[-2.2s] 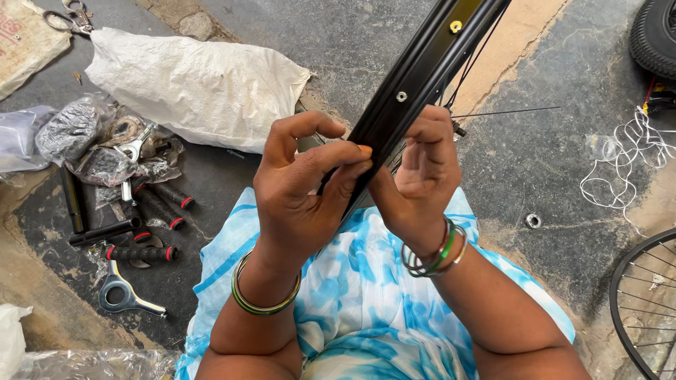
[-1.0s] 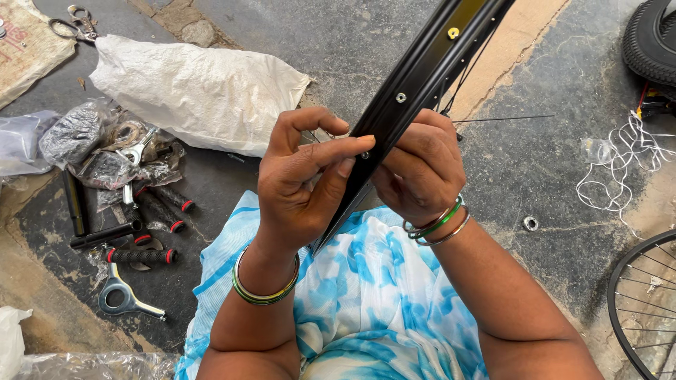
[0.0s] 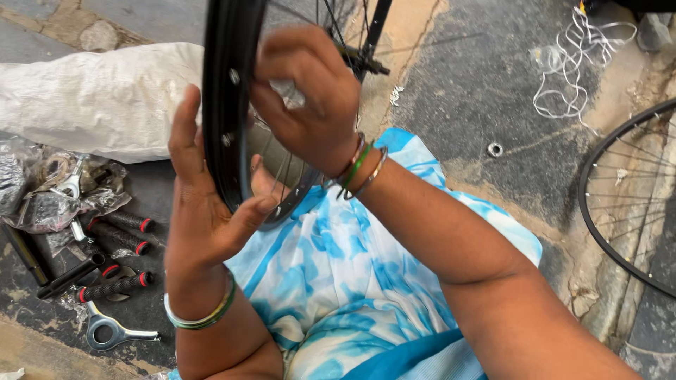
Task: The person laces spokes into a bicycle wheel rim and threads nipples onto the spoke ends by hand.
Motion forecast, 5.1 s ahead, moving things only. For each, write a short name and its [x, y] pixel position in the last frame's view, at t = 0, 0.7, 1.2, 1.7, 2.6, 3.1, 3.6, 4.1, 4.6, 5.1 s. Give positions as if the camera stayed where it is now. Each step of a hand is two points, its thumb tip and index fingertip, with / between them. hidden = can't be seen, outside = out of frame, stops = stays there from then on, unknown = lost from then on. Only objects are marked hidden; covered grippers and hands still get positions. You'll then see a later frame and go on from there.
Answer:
black spoked bicycle wheel: [301, 74] [302, 69] [281, 66] [279, 79] [300, 76] [290, 90] [282, 105] [262, 114] [257, 99] [231, 81]
left hand: [256, 186]/[182, 107] [224, 97]/[169, 20] [214, 101]/[218, 80] [254, 115]/[246, 105] [281, 111]/[263, 108] [275, 115]/[261, 104] [238, 145]/[205, 71] [247, 151]/[266, 108] [208, 155]/[212, 134] [219, 158]/[230, 131]
right hand: [248, 76]/[259, 68] [383, 82]/[404, 52] [321, 99]/[339, 45] [282, 160]/[269, 136] [332, 124]/[334, 104] [317, 167]/[310, 168] [298, 109]/[293, 105] [390, 78]/[388, 63] [394, 110]/[394, 106] [400, 90]/[403, 91]

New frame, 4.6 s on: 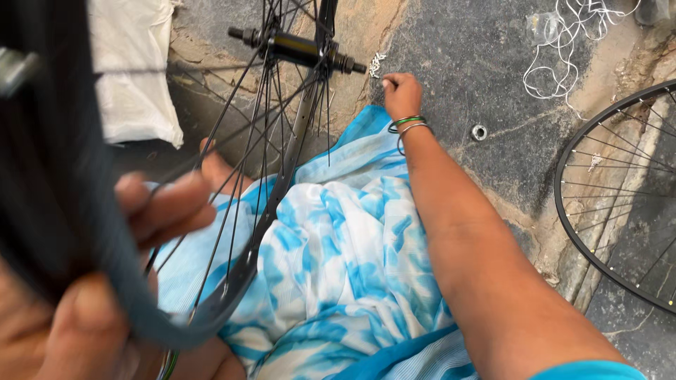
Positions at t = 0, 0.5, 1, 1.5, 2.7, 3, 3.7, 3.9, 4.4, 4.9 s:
black spoked bicycle wheel: [211, 116] [161, 97] [230, 149] [227, 178] [277, 95] [270, 106] [242, 163] [255, 152] [256, 153] [243, 160]
small silver spoke nipple: hidden [393, 61] hidden hidden hidden hidden hidden hidden hidden [169, 317]
left hand: [124, 242]/[139, 166] [144, 251]/[167, 177] [216, 243]/[233, 176] [234, 239]/[241, 164] [260, 241]/[255, 232] [250, 256]/[245, 217] [222, 240]/[197, 247] [219, 230]/[206, 226] [231, 245]/[211, 236] [184, 272]/[106, 238]
right hand: [383, 80]/[384, 75] [393, 56]/[397, 57] [400, 239]/[355, 275] [140, 317]/[8, 264] [135, 373]/[39, 357] [161, 319]/[141, 293] [268, 203]/[232, 172] [252, 195]/[227, 176] [236, 224]/[266, 216] [265, 181]/[255, 177]

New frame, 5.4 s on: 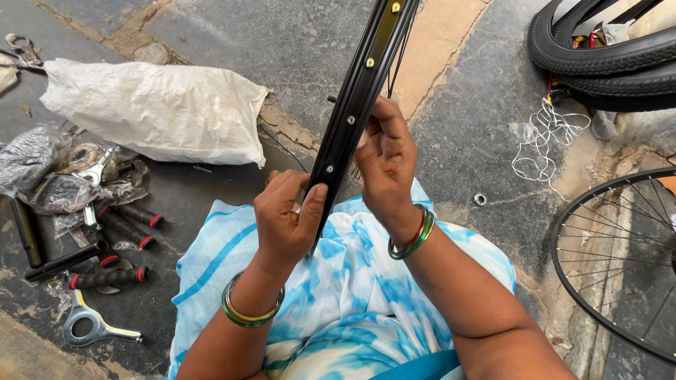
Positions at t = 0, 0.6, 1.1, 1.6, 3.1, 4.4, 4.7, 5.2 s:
black spoked bicycle wheel: [354, 114] [352, 124] [350, 111] [368, 93] [358, 79] [372, 97] [374, 96] [356, 99]
small silver spoke nipple: hidden hidden hidden hidden [428, 133] hidden hidden [336, 152]
left hand: [323, 182]/[317, 182] [322, 198]/[330, 179] [318, 185]/[334, 167] [322, 127]/[330, 111] [321, 147]/[330, 128] [350, 168]/[345, 169] [349, 172]/[353, 160] [335, 166]/[343, 145]
right hand: [358, 138]/[359, 106] [367, 102]/[369, 99] [358, 98]/[373, 87] [414, 172]/[415, 170] [431, 127]/[433, 128] [328, 159]/[314, 133] [327, 161]/[310, 131] [362, 156]/[340, 132]

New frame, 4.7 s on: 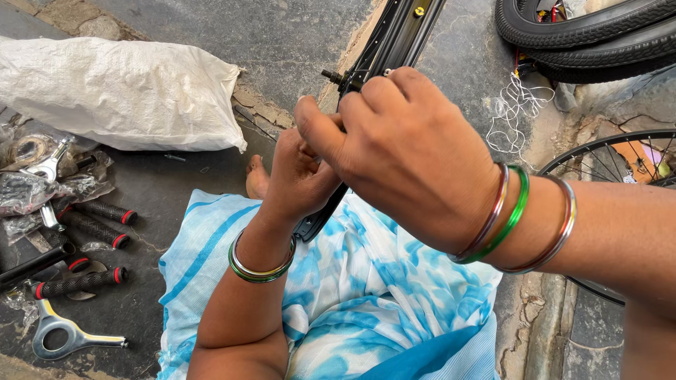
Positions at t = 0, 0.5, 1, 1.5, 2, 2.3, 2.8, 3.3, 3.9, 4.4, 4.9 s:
black spoked bicycle wheel: [378, 69] [360, 72] [360, 92] [390, 83] [384, 80] [388, 79] [388, 76] [386, 81] [384, 75] [376, 90] [366, 89]
small silver spoke nipple: hidden [340, 130] [339, 134] [352, 130] [364, 126] hidden hidden hidden [326, 83] stops
left hand: [354, 151]/[356, 139] [341, 145]/[347, 123] [341, 136]/[323, 96] [364, 139]/[366, 127] [363, 132]/[361, 115] [367, 134]/[364, 121] [359, 130]/[356, 117] [357, 130]/[357, 117] [343, 134]/[315, 84] [330, 125]/[310, 82] [328, 117]/[263, 76]
right hand: [339, 137]/[321, 106] [376, 131]/[355, 105] [347, 134]/[334, 118] [356, 129]/[378, 127] [348, 135]/[360, 126] [361, 121]/[375, 108] [352, 126]/[363, 122] [348, 129]/[355, 115] [345, 84]/[364, 76] [497, 157]/[495, 138] [542, 167]/[540, 151]

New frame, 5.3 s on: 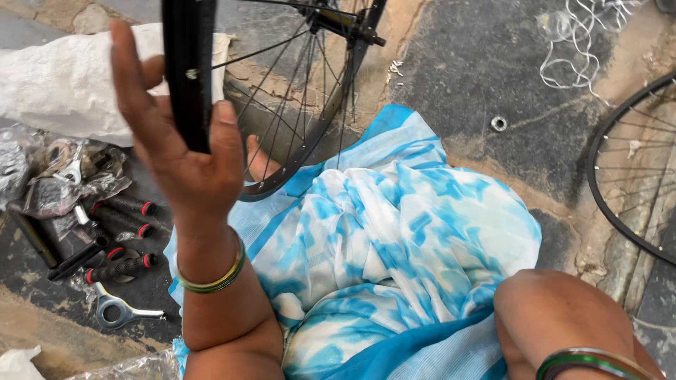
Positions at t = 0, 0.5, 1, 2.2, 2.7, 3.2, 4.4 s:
black spoked bicycle wheel: [280, 53] [270, 62] [275, 34] [273, 39] [264, 40] [254, 43] [277, 58]
left hand: [218, 114]/[125, 70] [213, 102]/[170, 37] [241, 100]/[206, 50] [222, 106]/[154, 71] [254, 108]/[230, 59] [238, 85]/[222, 83] [235, 86]/[214, 78]
right hand: [659, 125]/[658, 105] outside/[670, 64] [236, 56]/[217, 28] [312, 134]/[306, 114] [271, 119]/[261, 50] [290, 114]/[289, 106] [301, 135]/[291, 137]

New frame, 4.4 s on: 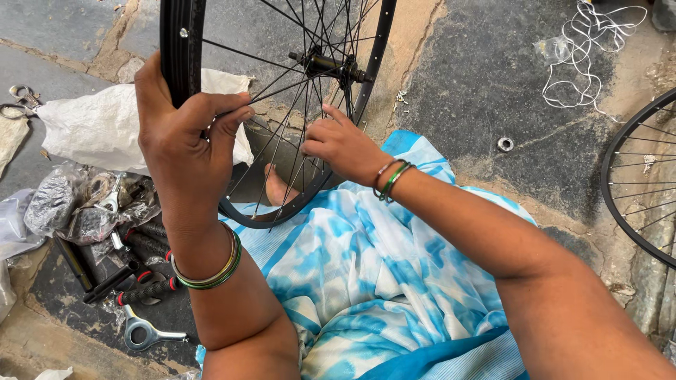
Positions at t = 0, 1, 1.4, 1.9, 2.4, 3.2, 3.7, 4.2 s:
black spoked bicycle wheel: [290, 79] [293, 100] [256, 105] [234, 104] [223, 105] [234, 130] [259, 195] [253, 222]
left hand: [256, 105]/[237, 100] [254, 138]/[269, 115] [204, 140]/[224, 119] [180, 178]/[191, 164] [199, 137]/[214, 114] [239, 138]/[246, 102] [253, 143]/[259, 156] [253, 155]/[256, 155]
right hand: [320, 150]/[310, 152] [302, 110]/[297, 111] [455, 67]/[451, 69] [402, 108]/[402, 102] [416, 29]/[420, 25] [177, 130]/[107, 108] [184, 149]/[171, 148] [189, 160]/[170, 137]

